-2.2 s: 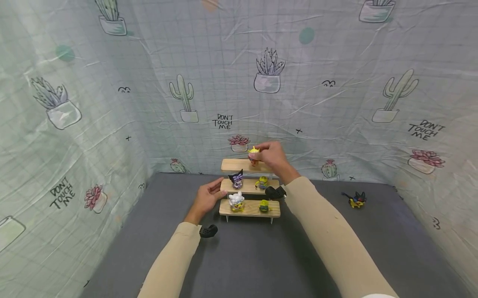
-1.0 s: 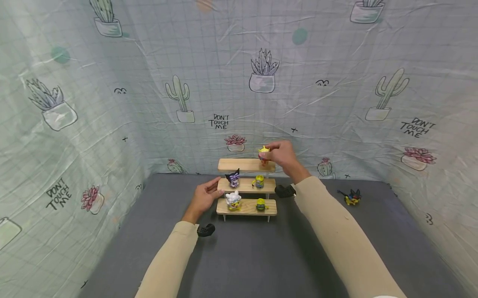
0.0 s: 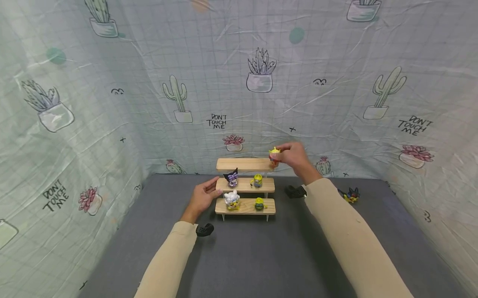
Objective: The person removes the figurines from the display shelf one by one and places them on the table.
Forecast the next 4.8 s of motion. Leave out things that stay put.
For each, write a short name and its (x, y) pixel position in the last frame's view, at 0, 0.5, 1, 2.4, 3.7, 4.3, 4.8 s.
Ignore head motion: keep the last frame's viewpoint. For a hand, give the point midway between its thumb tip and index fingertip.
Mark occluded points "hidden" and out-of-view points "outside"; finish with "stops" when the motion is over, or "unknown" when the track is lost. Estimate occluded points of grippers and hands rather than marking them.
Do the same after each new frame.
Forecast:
red figurine with yellow top: (274, 156) (281, 158) (288, 160) (307, 170) (319, 177) (323, 179) (326, 182)
right hand: (272, 152) (279, 152) (285, 155) (303, 166) (316, 173) (321, 174) (325, 176)

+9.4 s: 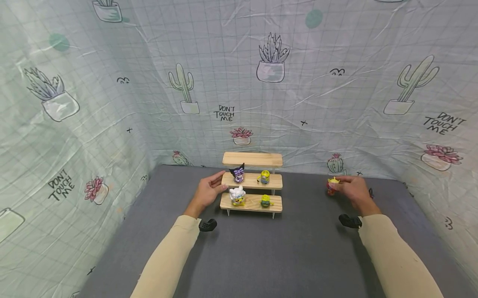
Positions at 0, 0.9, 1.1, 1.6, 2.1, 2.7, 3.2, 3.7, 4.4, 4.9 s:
right hand: (332, 182) (332, 183) (332, 184) (330, 185) (334, 177) (320, 176) (303, 182) (291, 184) (275, 181) (265, 176)

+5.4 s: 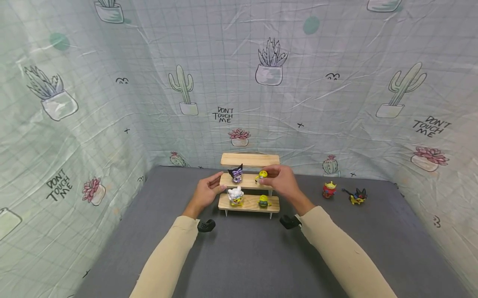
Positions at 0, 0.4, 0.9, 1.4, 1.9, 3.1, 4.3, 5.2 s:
yellow and blue figurine: (263, 176) (266, 177) (274, 178) (282, 182) (291, 189) (311, 200) (332, 206) (348, 208)
right hand: (259, 176) (262, 176) (271, 178) (280, 184) (287, 190) (308, 201) (329, 206) (344, 207)

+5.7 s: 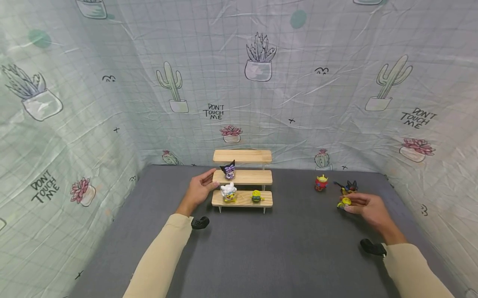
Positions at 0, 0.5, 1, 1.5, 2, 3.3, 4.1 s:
right hand: (342, 203) (346, 204) (346, 205) (346, 205) (346, 205) (351, 196) (319, 194)

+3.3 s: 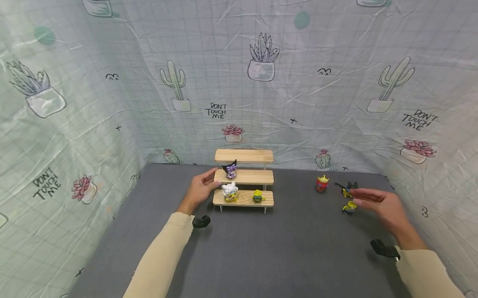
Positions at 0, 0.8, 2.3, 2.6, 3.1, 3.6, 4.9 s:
right hand: (352, 197) (320, 194) (268, 169) (258, 167) (242, 164) (230, 165) (228, 170)

